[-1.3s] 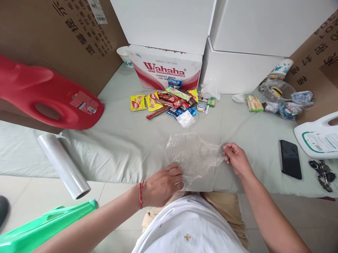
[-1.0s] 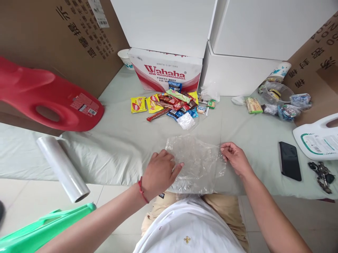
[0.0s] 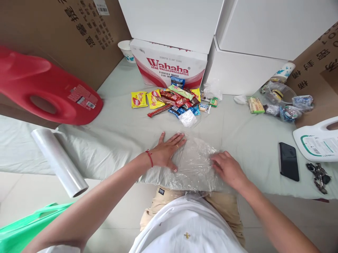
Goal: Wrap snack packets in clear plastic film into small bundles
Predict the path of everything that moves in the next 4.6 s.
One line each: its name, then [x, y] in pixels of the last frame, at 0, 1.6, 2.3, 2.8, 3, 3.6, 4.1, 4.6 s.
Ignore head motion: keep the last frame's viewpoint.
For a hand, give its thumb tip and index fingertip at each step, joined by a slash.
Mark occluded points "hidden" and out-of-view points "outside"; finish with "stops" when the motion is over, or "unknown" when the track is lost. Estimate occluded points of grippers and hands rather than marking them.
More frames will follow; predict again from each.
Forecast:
clear plastic film sheet: [195, 165] [206, 161] [202, 156] [205, 158] [206, 156] [197, 158] [199, 162] [199, 162]
blue and white cracker packet: [204, 107] [204, 107] [204, 107] [204, 107] [204, 107] [204, 107] [204, 107] [216, 124]
left hand: [179, 171]/[187, 140] [192, 159]/[194, 148] [168, 133]/[168, 136] [190, 151]/[194, 152] [188, 140]/[191, 138] [188, 148]/[187, 136] [178, 146]/[176, 133] [185, 153]/[184, 137]
right hand: [213, 163]/[209, 161] [175, 176]/[170, 161] [173, 178]/[171, 160] [174, 176]/[171, 161] [172, 181]/[171, 166] [206, 158]/[208, 144] [209, 115]/[209, 109] [212, 129]/[216, 121]

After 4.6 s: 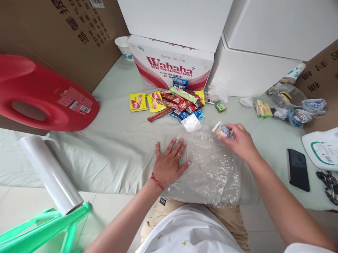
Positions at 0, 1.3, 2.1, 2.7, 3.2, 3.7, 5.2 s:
clear plastic film sheet: [206, 169] [206, 169] [206, 169] [206, 169] [206, 169] [206, 169] [197, 153]
blue and white cracker packet: [223, 131] [199, 161] hidden hidden hidden hidden hidden
green cracker packet: [220, 106] [211, 158] [203, 162] [203, 162] [203, 162] hidden hidden
black-striped cracker packet: [210, 100] [210, 100] [210, 100] [211, 103] [220, 125] [206, 162] [204, 162]
left hand: [189, 161]/[188, 144] [188, 162]/[187, 144] [187, 161]/[187, 144] [188, 162]/[187, 144] [188, 161]/[186, 145] [188, 162]/[187, 145] [167, 158]/[166, 149]
right hand: [219, 136]/[223, 126] [213, 165]/[209, 152] [216, 117]/[215, 115] [213, 111]/[220, 103] [222, 131]/[223, 126] [214, 170]/[205, 155] [219, 150]/[216, 150]

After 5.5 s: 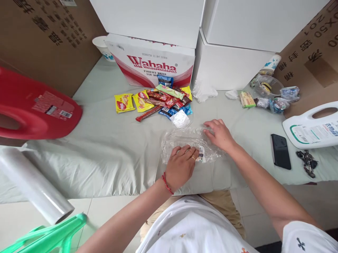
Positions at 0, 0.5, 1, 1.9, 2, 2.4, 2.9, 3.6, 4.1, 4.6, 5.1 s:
clear plastic film sheet: [190, 144] [186, 145] [184, 157] [188, 154] [190, 154] [189, 155] [198, 156] [207, 152] [198, 150] [193, 150] [194, 156]
left hand: [195, 160]/[201, 152] [194, 159]/[198, 153] [157, 158]/[163, 159] [178, 155]/[173, 146] [178, 159]/[175, 155] [175, 157]/[169, 159] [196, 154]/[202, 153] [198, 155]/[204, 154] [200, 155]/[202, 153] [191, 163]/[191, 150] [193, 157]/[184, 150]
right hand: [204, 130]/[203, 126] [196, 142]/[195, 143] [199, 163]/[190, 162] [198, 171]/[192, 169] [200, 175]/[195, 172] [197, 165]/[187, 159] [197, 170]/[189, 168] [212, 147]/[212, 151] [204, 150]/[200, 151] [194, 161]/[186, 155] [205, 160]/[199, 156]

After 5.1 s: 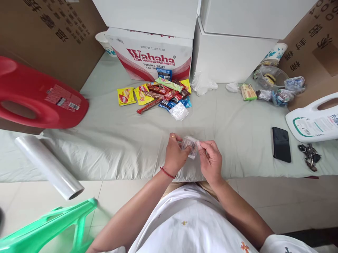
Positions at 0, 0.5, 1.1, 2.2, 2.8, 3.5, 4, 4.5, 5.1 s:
clear plastic film sheet: [190, 146] [188, 142] [190, 139] [184, 142] [189, 144] [261, 105] [267, 90] stops
clear plastic film sheet: [233, 87] [233, 87] [233, 87] [233, 87] [233, 87] [233, 87] [233, 87] [233, 87] [223, 92]
left hand: [190, 147]/[181, 140] [185, 139]/[185, 138] [186, 136]/[188, 142] [189, 140]/[184, 143] [183, 143]/[191, 151] [133, 162]/[129, 163] [137, 173]/[130, 172] [161, 156]/[164, 156] [195, 128]/[194, 126]
right hand: [200, 149]/[194, 145] [188, 159]/[178, 151] [193, 141]/[195, 135] [192, 148]/[192, 135] [198, 143]/[192, 138] [265, 101]/[262, 106] [241, 89]/[243, 86] [224, 108]/[222, 108] [225, 95]/[225, 98]

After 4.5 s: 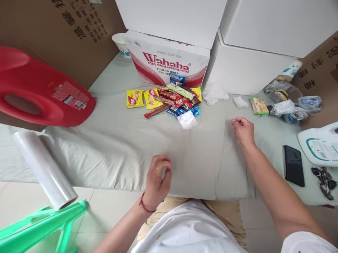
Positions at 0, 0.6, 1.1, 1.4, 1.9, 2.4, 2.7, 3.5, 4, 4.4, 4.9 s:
clear plastic film sheet: [240, 102] [235, 104] [212, 139] [213, 138] [211, 134] [210, 133] [208, 134] [211, 139] [211, 144] [223, 142] [219, 149]
left hand: [166, 169]/[170, 169] [205, 140]/[204, 138] [215, 153]/[207, 132] [212, 148]/[210, 136] [202, 137]/[202, 140] [194, 125]/[190, 130] [206, 141]/[199, 125] [200, 132]/[198, 132] [204, 138]/[198, 124] [198, 134]/[197, 135] [195, 131]/[192, 130]
right hand: [235, 120]/[233, 120] [237, 108]/[237, 110] [222, 134]/[222, 135] [220, 133]/[220, 135] [222, 133]/[214, 135] [221, 135]/[219, 138] [217, 136]/[215, 139] [225, 141]/[226, 141] [217, 142]/[215, 141] [228, 152]/[229, 151] [261, 156]/[256, 156]

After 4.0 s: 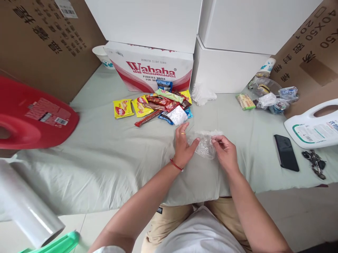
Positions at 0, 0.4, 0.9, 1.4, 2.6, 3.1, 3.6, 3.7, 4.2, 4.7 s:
clear plastic film sheet: [207, 143] [218, 140] [215, 146] [208, 144] [207, 144] [202, 153] [184, 165] [185, 166] [194, 156] [198, 154]
left hand: [199, 138]/[191, 125] [193, 135]/[192, 137] [189, 132]/[186, 132] [188, 130]/[186, 133] [201, 145]/[204, 150] [179, 147]/[181, 149] [166, 182]/[169, 181] [178, 184]/[186, 184] [180, 157]/[177, 142] [180, 164]/[180, 149]
right hand: [213, 141]/[210, 140] [224, 149]/[226, 148] [255, 148]/[251, 149] [224, 146]/[225, 148] [224, 167]/[218, 164] [216, 141]/[216, 147] [208, 153]/[209, 159] [207, 153]/[208, 159] [226, 157]/[226, 158] [183, 163]/[181, 147]

